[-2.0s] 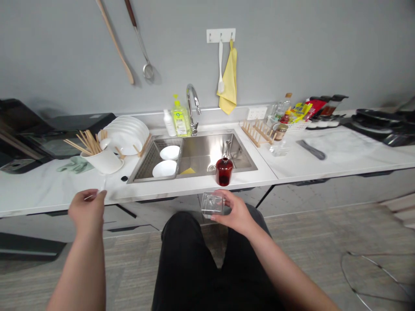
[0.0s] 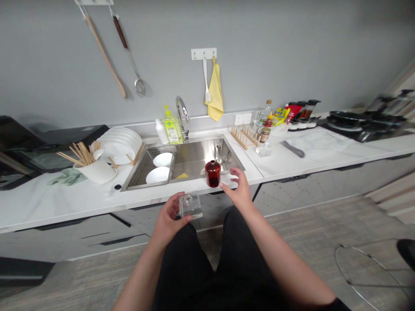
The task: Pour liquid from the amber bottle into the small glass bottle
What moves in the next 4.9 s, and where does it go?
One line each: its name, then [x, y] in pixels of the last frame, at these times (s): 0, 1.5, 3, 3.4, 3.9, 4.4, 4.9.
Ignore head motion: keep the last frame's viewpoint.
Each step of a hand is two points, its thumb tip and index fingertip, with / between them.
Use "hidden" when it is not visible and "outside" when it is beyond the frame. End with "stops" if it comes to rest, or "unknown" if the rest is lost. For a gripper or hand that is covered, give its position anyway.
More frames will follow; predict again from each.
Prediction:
amber bottle: [213, 174] [207, 150] [205, 154] stops
small square clear glass bottle: [190, 206] [191, 149] stops
left hand: [192, 217]/[184, 195] [192, 152]/[187, 144] stops
right hand: [219, 184]/[230, 169] [205, 158]/[206, 146] [205, 162]/[202, 150] stops

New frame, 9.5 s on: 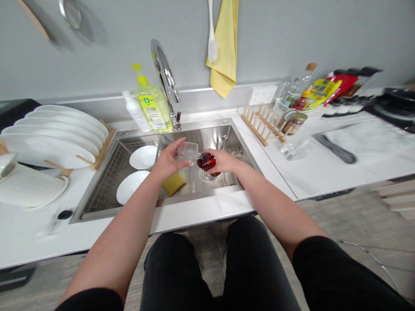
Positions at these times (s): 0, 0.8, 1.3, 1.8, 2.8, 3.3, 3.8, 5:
small square clear glass bottle: [189, 154] [190, 154] [189, 153] [189, 152] [193, 146] [195, 145] [197, 142] [204, 137]
left hand: [192, 163]/[186, 139] [193, 164]/[187, 138] [192, 163]/[185, 136] [193, 161]/[186, 134] [196, 156]/[193, 127] [198, 155]/[196, 126] [201, 153]/[200, 123] [207, 149]/[208, 117]
right hand: [209, 174]/[201, 157] [208, 175]/[201, 158] [207, 175]/[200, 157] [206, 175]/[199, 156] [206, 172]/[201, 152] [206, 171]/[201, 151] [205, 170]/[202, 150] [204, 168]/[203, 146]

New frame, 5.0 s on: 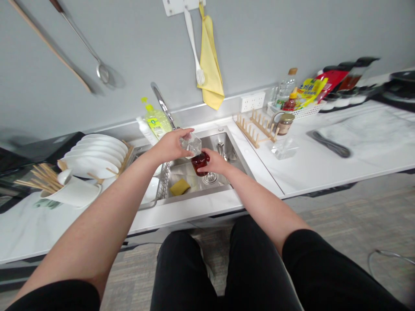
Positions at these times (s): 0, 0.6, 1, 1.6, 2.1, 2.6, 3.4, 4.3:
amber bottle: [200, 162] [200, 162] [200, 161] [201, 161] [201, 161] [201, 163] [202, 162] [265, 168]
small square clear glass bottle: [192, 146] [194, 144] [197, 142] [198, 142] [199, 142] [190, 149] [175, 171] [176, 184]
left hand: [194, 155]/[194, 130] [195, 153]/[197, 128] [197, 151]/[201, 127] [197, 151]/[202, 126] [197, 151]/[203, 126] [193, 156]/[189, 132] [174, 175]/[166, 161] [176, 192]/[167, 179]
right hand: [198, 171]/[197, 153] [198, 170]/[198, 153] [198, 169]/[199, 153] [198, 169]/[200, 154] [198, 169]/[200, 154] [199, 171]/[197, 153] [199, 170]/[199, 151] [256, 174]/[267, 154]

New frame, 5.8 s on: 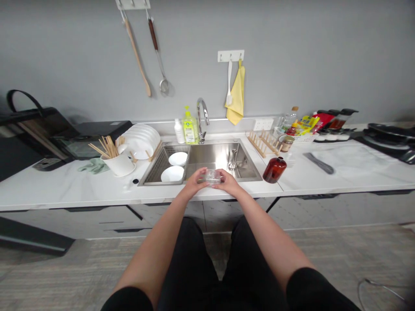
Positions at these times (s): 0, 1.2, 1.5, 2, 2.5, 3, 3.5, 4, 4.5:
white pump cap with tube: [127, 186] [126, 182] [127, 184] [127, 183] [155, 179] [191, 173] [207, 173] stops
left hand: [209, 183]/[206, 170] [136, 183]/[129, 177] [133, 184]/[124, 178] [132, 185]/[124, 181] unknown

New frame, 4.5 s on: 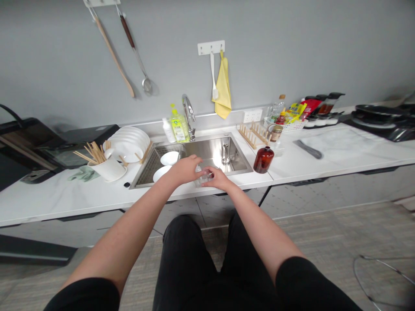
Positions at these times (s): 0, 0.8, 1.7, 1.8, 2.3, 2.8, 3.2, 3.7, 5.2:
small square clear glass bottle: [203, 178] [203, 177] [204, 177] [204, 177] [204, 176] [203, 175] [189, 176] [92, 194] [101, 182]
white pump cap with tube: [199, 168] [200, 173] [201, 171] [200, 170] [200, 168] [200, 166] [184, 173] [88, 192] [96, 178]
left hand: [204, 172]/[203, 164] [200, 177]/[204, 172] [201, 176]/[207, 164] [206, 173]/[204, 165] [204, 171]/[203, 166] [201, 173]/[199, 160] [190, 182]/[184, 171] [108, 189]/[89, 192] [205, 172]/[207, 169]
right hand: [201, 186]/[202, 172] [201, 187]/[202, 173] [201, 186]/[202, 172] [201, 185]/[202, 171] [202, 184]/[203, 170] [202, 183]/[202, 171] [202, 183]/[201, 168] [202, 177]/[204, 175] [285, 162]/[290, 164]

